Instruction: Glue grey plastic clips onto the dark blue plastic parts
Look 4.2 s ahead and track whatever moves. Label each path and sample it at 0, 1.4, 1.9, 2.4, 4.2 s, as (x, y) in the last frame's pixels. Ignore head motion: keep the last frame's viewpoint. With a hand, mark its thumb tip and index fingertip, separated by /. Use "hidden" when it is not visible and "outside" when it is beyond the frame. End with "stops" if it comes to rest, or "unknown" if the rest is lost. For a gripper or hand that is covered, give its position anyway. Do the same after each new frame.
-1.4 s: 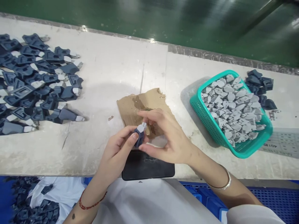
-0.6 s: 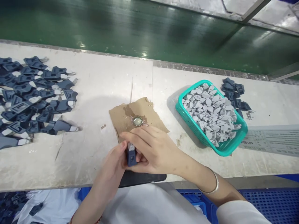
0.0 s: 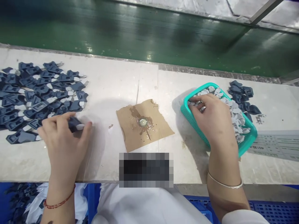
dark blue plastic part with grey clip: (76, 124) (77, 140) stops
white cloth sheet: (58, 202) (58, 202) (55, 213) (75, 187) (66, 197)
left hand: (89, 123)/(79, 117) (54, 172)/(40, 172) (69, 150)/(59, 146) (84, 144)/(77, 139) unknown

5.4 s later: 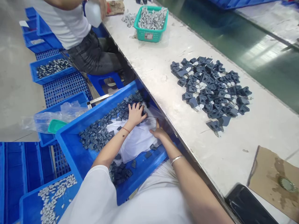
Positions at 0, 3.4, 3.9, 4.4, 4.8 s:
white cloth sheet: (136, 137) (144, 139) (137, 142) (135, 142) (138, 143)
left hand: (146, 114)/(144, 107) (154, 101)/(151, 96) (143, 105)/(141, 101) (140, 108)/(139, 102) (149, 118)/(148, 113)

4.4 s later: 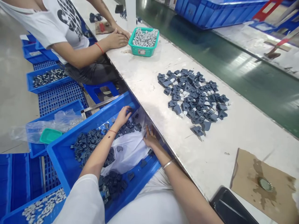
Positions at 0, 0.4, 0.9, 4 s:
white cloth sheet: (128, 149) (131, 150) (131, 146) (133, 143)
left hand: (134, 115)/(132, 110) (142, 125)/(141, 120) (127, 126)/(125, 121) unknown
right hand: (143, 137)/(146, 132) (143, 137)/(146, 132) (144, 135)/(147, 131) (166, 175)/(156, 161)

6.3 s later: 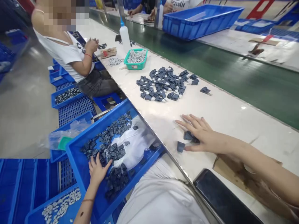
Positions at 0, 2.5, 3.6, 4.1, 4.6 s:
white cloth sheet: (134, 143) (142, 129) (139, 126) stops
a few dark blue plastic parts: (188, 138) (197, 137) stops
handful of dark blue plastic parts: hidden hidden (120, 160) (114, 164) (115, 159)
left hand: (110, 159)/(98, 153) (140, 130)/(138, 125) (120, 144)/(119, 140) (104, 159)/(99, 158) (117, 154)/(114, 154)
right hand: (179, 145)/(174, 122) (146, 126)/(150, 123) (132, 153)/(135, 142) (120, 155)/(121, 145) (112, 164)/(115, 156)

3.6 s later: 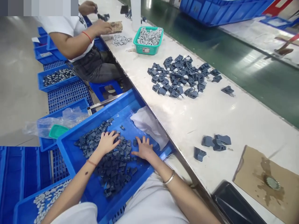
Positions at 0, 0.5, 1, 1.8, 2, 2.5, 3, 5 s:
handful of dark blue plastic parts: (121, 157) (113, 161) (114, 156) (174, 127) (209, 128) (210, 123) (204, 135) (204, 135)
handful of dark blue plastic parts: hidden hidden hidden hidden hidden hidden (138, 181) (121, 151)
left hand: (121, 140)/(119, 135) (102, 155)/(96, 154) (117, 151)/(113, 150) (169, 124)/(174, 119) (206, 121)/(211, 119) (212, 126)/(214, 119) (127, 124)/(124, 120) (126, 146)/(124, 146)
right hand: (134, 151)/(137, 138) (121, 152)/(122, 141) (111, 162)/(114, 152) (177, 132)/(174, 118) (215, 129)/(210, 116) (221, 133)/(220, 118) (154, 144)/(146, 135) (118, 153)/(122, 146)

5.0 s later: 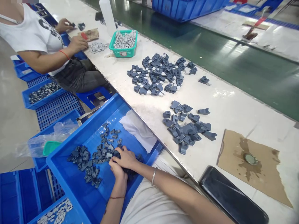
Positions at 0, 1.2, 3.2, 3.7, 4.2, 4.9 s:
handful of dark blue plastic parts: (117, 156) (207, 113) (190, 121) stops
handful of dark blue plastic parts: hidden hidden (118, 172) (117, 170) (108, 165) (148, 130)
left hand: (121, 150)/(119, 150) (204, 103)/(201, 101) (116, 173)/(111, 172) (114, 163)/(112, 163) (109, 158)/(106, 157) (141, 124)/(145, 118)
right hand: (113, 158)/(117, 151) (209, 112)/(210, 100) (123, 171)/(123, 158) (114, 171)/(115, 164) (104, 165)/(105, 160) (155, 131)/(144, 118)

